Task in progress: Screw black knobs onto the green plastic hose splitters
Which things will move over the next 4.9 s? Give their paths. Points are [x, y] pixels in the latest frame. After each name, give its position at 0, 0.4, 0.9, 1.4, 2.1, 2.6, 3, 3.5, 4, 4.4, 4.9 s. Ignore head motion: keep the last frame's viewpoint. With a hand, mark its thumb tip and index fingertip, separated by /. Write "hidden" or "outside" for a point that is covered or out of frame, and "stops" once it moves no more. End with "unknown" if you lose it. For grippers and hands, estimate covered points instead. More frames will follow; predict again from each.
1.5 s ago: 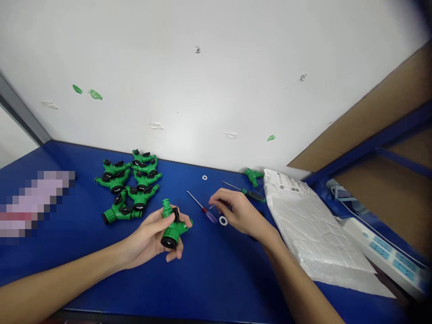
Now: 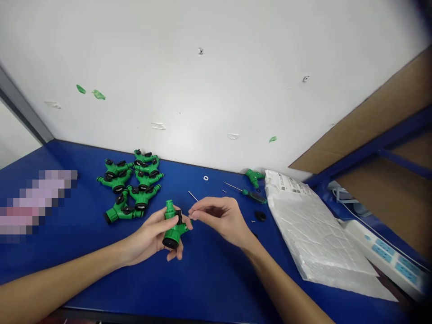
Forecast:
green plastic hose splitter: [173, 228] [175, 230] [174, 228] [173, 226] [174, 227] [174, 227] [173, 226] [171, 220] [169, 215] stops
red and purple handled screwdriver: [197, 200] [197, 200] [197, 200] [197, 200] [197, 200] [197, 200] [197, 200] [204, 204] [217, 204] stops
small silver screw: [190, 216] [184, 221] [183, 223] [183, 221] [184, 222] [184, 221] [183, 220] [182, 215] [180, 209] stops
left hand: [181, 214]/[184, 219] [185, 220]/[185, 221] [187, 223]/[185, 221] [186, 222]/[183, 221] [185, 223]/[183, 222] [186, 224]/[184, 224] [185, 222]/[184, 222] [183, 215]/[179, 216] [180, 208]/[176, 208] stops
right hand: [194, 213]/[191, 214] [187, 221]/[183, 228] [185, 227]/[181, 228] [187, 222]/[182, 224] [188, 223]/[184, 227] [188, 219]/[191, 232] [188, 217]/[190, 228] [215, 208]/[215, 207] [230, 205]/[227, 199] stops

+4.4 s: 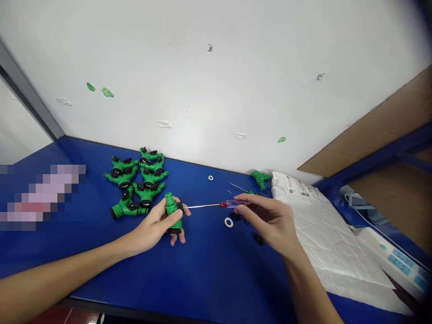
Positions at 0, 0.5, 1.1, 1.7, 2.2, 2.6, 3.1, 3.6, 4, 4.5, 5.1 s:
red and purple handled screwdriver: [223, 204] [224, 205] [224, 208] [224, 212] [221, 211] [222, 214] [220, 209] [220, 213] [220, 219] [223, 218] [222, 211]
right hand: [236, 206]/[234, 200] [238, 206]/[235, 199] [238, 207]/[234, 208] [233, 205]/[231, 214] [223, 210]/[218, 207] [224, 208]/[221, 211] [220, 212]/[220, 212] [225, 206]/[224, 217] [220, 210]/[220, 213] [222, 210]/[224, 221] [221, 214]/[224, 212]

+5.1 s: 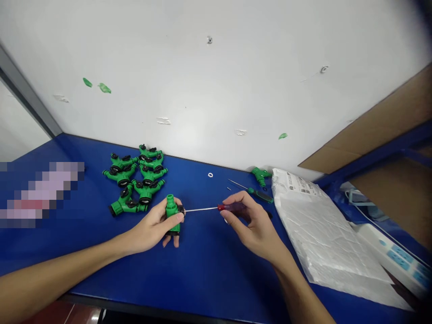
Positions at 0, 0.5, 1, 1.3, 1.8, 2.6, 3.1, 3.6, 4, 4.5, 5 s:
green plastic hose splitter: [172, 214] [171, 212] [173, 216] [170, 211] [168, 211] [167, 208] [167, 211] [167, 212] [164, 206] [165, 211] [167, 201]
black knob: [181, 210] [180, 209] [182, 212] [178, 207] [176, 207] [176, 205] [177, 209] [177, 210] [173, 202] [174, 208] [169, 195]
red and purple handled screwdriver: [221, 208] [219, 209] [221, 213] [219, 211] [220, 211] [216, 211] [218, 216] [220, 217] [219, 217] [219, 220] [209, 209]
left hand: [184, 211]/[181, 211] [184, 208]/[181, 209] [184, 213]/[181, 211] [182, 210]/[179, 209] [181, 207]/[178, 209] [175, 197]/[175, 202] [176, 200]/[176, 207] [177, 203]/[177, 211] [172, 196]/[172, 201] [173, 200]/[174, 206] [169, 189]/[171, 190]
right hand: [220, 210]/[223, 208] [218, 210]/[221, 212] [221, 211]/[221, 211] [219, 213]/[218, 211] [217, 213]/[217, 213] [215, 216]/[214, 213] [213, 215]/[214, 223] [214, 221]/[210, 218] [206, 220]/[206, 217] [210, 220]/[208, 223] [207, 206]/[209, 210]

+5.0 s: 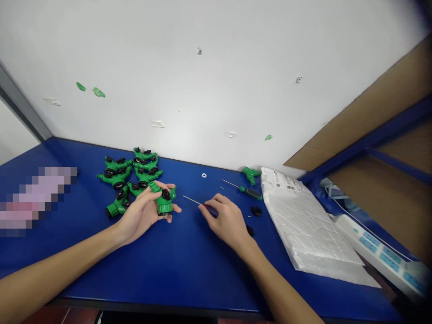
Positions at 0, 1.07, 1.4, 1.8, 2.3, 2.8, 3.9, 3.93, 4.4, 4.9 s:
green plastic hose splitter: [164, 200] [169, 209] [177, 218] [179, 221] stops
black knob: [166, 194] [166, 205] [175, 218] hidden hidden hidden hidden hidden hidden hidden
black knob: hidden [226, 199] [194, 215] [193, 216] [193, 219] [190, 220] [189, 212] stops
red and purple handled screwdriver: [204, 206] [195, 201] stops
left hand: [165, 189]/[167, 189] [169, 191]/[171, 204] [180, 208]/[177, 212] [183, 220]/[182, 198] [186, 234]/[186, 201] [184, 230]/[184, 200] [185, 235]/[177, 195] [185, 234]/[177, 194] [184, 228]/[178, 194] [181, 221]/[179, 195]
right hand: [202, 204]/[203, 208] [220, 204]/[223, 201] [186, 222]/[198, 216] [184, 224]/[194, 225] [182, 225]/[201, 235] [188, 214]/[196, 233] [188, 216]/[186, 218] [188, 215]/[186, 218] [190, 213]/[191, 212] [193, 217]/[186, 215]

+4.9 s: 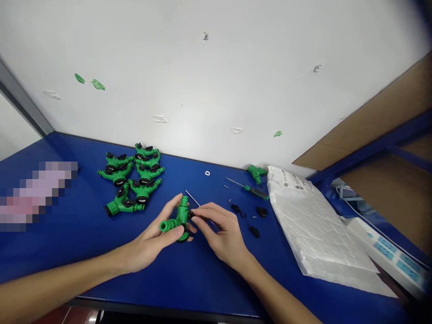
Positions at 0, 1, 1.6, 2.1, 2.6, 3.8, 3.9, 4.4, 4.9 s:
green plastic hose splitter: [178, 222] [179, 229] [180, 225] [177, 221] [173, 215] [175, 218] [175, 220] [178, 224] [177, 225]
black knob: [190, 215] [191, 219] [189, 223] [190, 216] [185, 208] [187, 211] [187, 213] [190, 219] [190, 220]
small silver screw: [229, 200] [229, 200] [229, 200] [229, 200] hidden [216, 201] [203, 211] [194, 221] [192, 218]
left hand: [182, 222]/[181, 194] [184, 247]/[180, 196] [187, 238]/[181, 194] [180, 226]/[181, 194] [173, 209]/[182, 188] [171, 204]/[187, 196] [172, 205]/[188, 199] [175, 207]/[192, 208] [175, 207]/[192, 208]
right hand: [195, 218]/[188, 216] [192, 220]/[195, 230] [190, 212]/[195, 220] [191, 219]/[195, 221] [229, 199]/[228, 198] [217, 197]/[217, 202] [207, 206]/[207, 212] [197, 217]/[197, 226] [197, 219]/[193, 223]

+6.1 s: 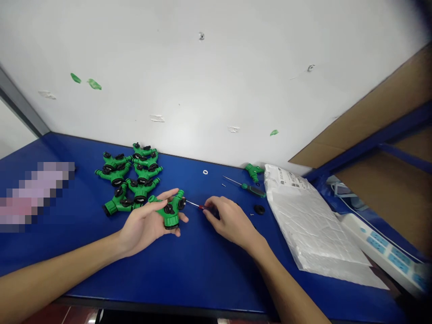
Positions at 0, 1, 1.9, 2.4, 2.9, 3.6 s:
green plastic hose splitter: [171, 211] [167, 202] [167, 204] [167, 204] stops
black knob: [182, 203] [177, 196] [178, 197] [178, 198] [179, 200] [179, 202]
red and purple handled screwdriver: [202, 207] [217, 197] [215, 199] [215, 199] [216, 202] [216, 203]
left hand: [169, 199]/[181, 189] [165, 194]/[175, 181] stops
right hand: [207, 210]/[206, 209] [224, 200]/[220, 196] [223, 202]/[220, 199] [223, 202]/[219, 199] [222, 199]/[217, 203] [215, 205]/[217, 206]

